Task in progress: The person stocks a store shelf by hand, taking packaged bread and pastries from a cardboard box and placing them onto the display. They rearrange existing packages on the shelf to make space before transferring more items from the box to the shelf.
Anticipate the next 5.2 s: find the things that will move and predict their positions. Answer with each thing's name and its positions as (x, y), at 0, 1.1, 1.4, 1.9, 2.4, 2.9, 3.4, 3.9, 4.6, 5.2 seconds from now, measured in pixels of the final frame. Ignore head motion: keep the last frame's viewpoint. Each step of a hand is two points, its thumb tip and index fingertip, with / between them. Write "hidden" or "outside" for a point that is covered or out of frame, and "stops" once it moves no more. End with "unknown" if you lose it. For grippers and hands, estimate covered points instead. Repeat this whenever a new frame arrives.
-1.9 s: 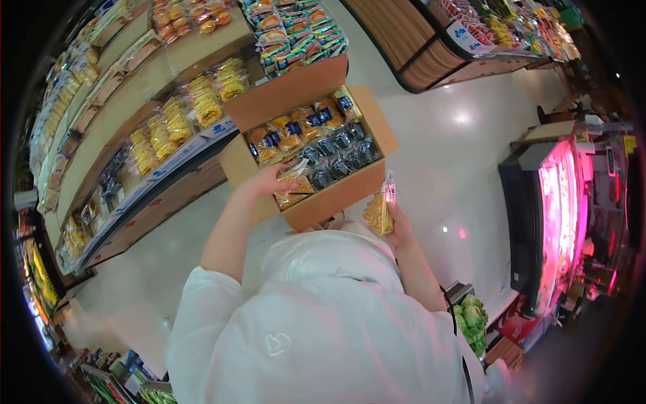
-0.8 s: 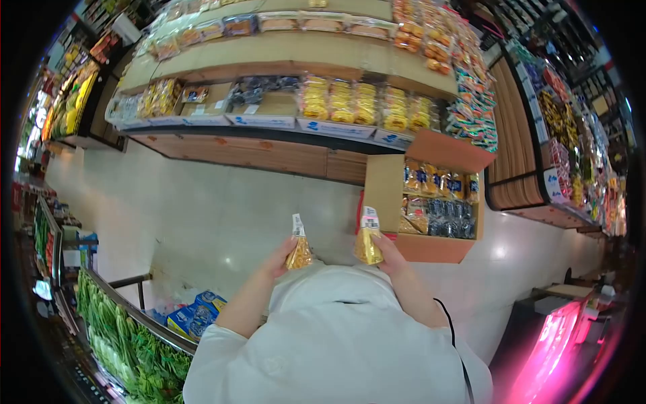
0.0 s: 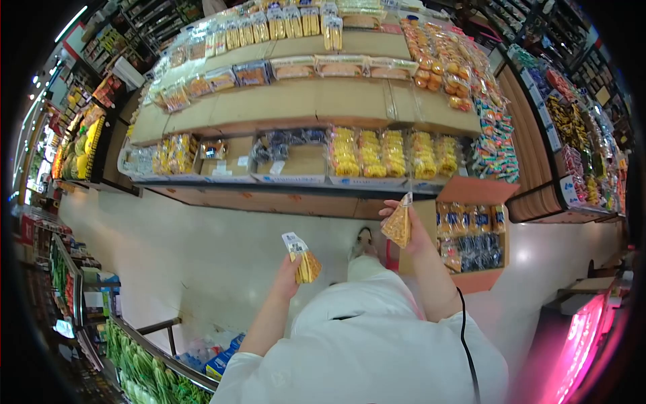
triangular wrapped sandwich: (303, 261) (275, 112) (282, 66) (317, 54) (313, 52) (302, 36) (308, 34) stops
triangular wrapped sandwich: (399, 224) (375, 72) (358, 51) (346, 43) (351, 47) (343, 54) (324, 57) (285, 38) (293, 38) (291, 35)
left hand: (299, 257)/(302, 251) (266, 92)/(281, 92) (282, 53)/(288, 46) (316, 44)/(315, 40) (310, 41)/(310, 38) (299, 28)/(302, 30) (298, 27)/(295, 26) (277, 38)/(276, 35) (285, 37)/(281, 33) (289, 80)/(296, 76)
right hand: (412, 204)/(388, 204) (384, 48)/(366, 50) (362, 33)/(354, 38) (343, 28)/(335, 34) (348, 34)/(339, 39) (348, 34)/(336, 37) (328, 39)/(316, 46) (303, 40)/(299, 44) (361, 123)/(358, 131) (418, 248)/(415, 248)

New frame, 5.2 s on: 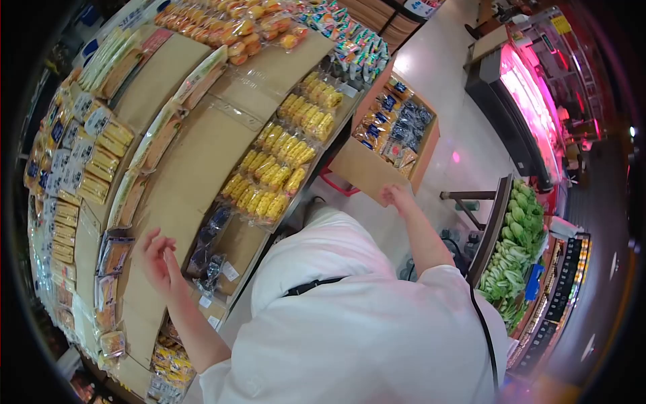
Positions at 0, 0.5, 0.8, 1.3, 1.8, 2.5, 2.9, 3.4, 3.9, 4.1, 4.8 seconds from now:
triangular wrapped sandwich: (397, 159) (397, 159) (404, 168) (419, 180) (382, 232) (351, 247) (340, 258) (356, 268) (245, 321) (210, 327) (95, 279)
triangular wrapped sandwich: (407, 164) (407, 164) (407, 164) (407, 164) (406, 166) (404, 169) (411, 158) (446, 213) (333, 331) (284, 349) (240, 336)
left hand: (165, 250)/(163, 237) (280, 254)/(279, 243) (340, 256)/(343, 250) (397, 223)/(385, 203) (390, 237)/(373, 222) (360, 249)/(342, 236) (352, 258)/(334, 245) (367, 274)/(356, 245) (255, 327)/(248, 299) (214, 330)/(207, 311) (95, 282)/(92, 273)
right hand: (387, 187)/(382, 187) (402, 169)/(395, 164) (402, 171)/(400, 169) (417, 179)/(406, 176) (408, 160)/(402, 160) (420, 164)/(420, 163) (424, 158)/(424, 157) (474, 196)/(469, 198) (329, 318)/(301, 320) (286, 349)/(251, 340) (246, 338)/(223, 321)

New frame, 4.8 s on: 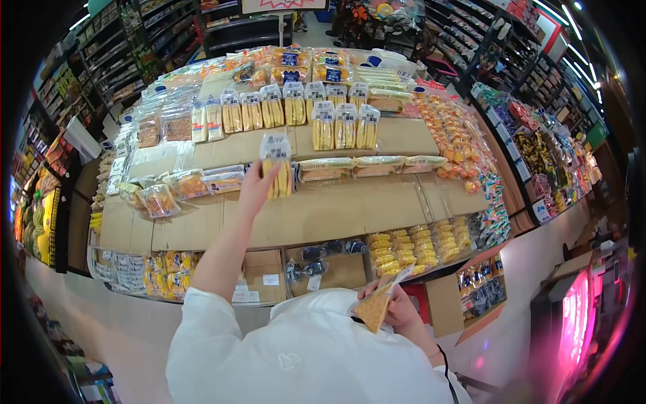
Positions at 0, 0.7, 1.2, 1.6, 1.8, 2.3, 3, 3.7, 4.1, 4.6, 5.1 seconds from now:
triangular wrapped sandwich: (277, 167) (301, 127) stops
triangular wrapped sandwich: (378, 304) (363, 263) (333, 212) (266, 138) (273, 134) stops
small pastry pack with blue label: hidden hidden hidden hidden hidden hidden hidden (465, 299) (477, 295) (463, 313) (394, 318)
left hand: (277, 168)/(274, 161) (302, 128)/(294, 122) (324, 218)/(325, 202) (265, 144)/(262, 136) (269, 138)/(263, 131) (273, 160)/(259, 140) (399, 291)/(404, 288) (448, 314)/(451, 312) (447, 321)/(450, 316) (456, 326)/(470, 297) (383, 331)/(386, 304)
right hand: (391, 305)/(375, 287) (373, 260)/(368, 248) (336, 219)/(345, 196) (349, 231)/(349, 217) (387, 247)/(385, 241) (401, 288)/(397, 287) (436, 309)/(433, 306) (463, 294)/(459, 300) (476, 289)/(475, 292) (459, 312)/(458, 317) (407, 315)/(407, 321)

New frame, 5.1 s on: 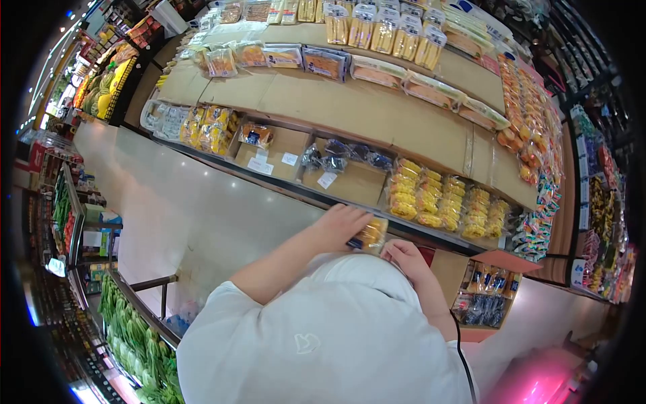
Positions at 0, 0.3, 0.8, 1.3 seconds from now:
small pastry pack with blue label: (367, 234) (288, 154) (291, 141) (298, 140)
left hand: (352, 247)/(369, 216) (283, 166)/(285, 140) (288, 151)/(292, 130) (287, 151)/(295, 125)
right hand: (386, 246)/(383, 254) (362, 208)/(355, 211) (361, 195)/(354, 195) (400, 216)/(394, 215)

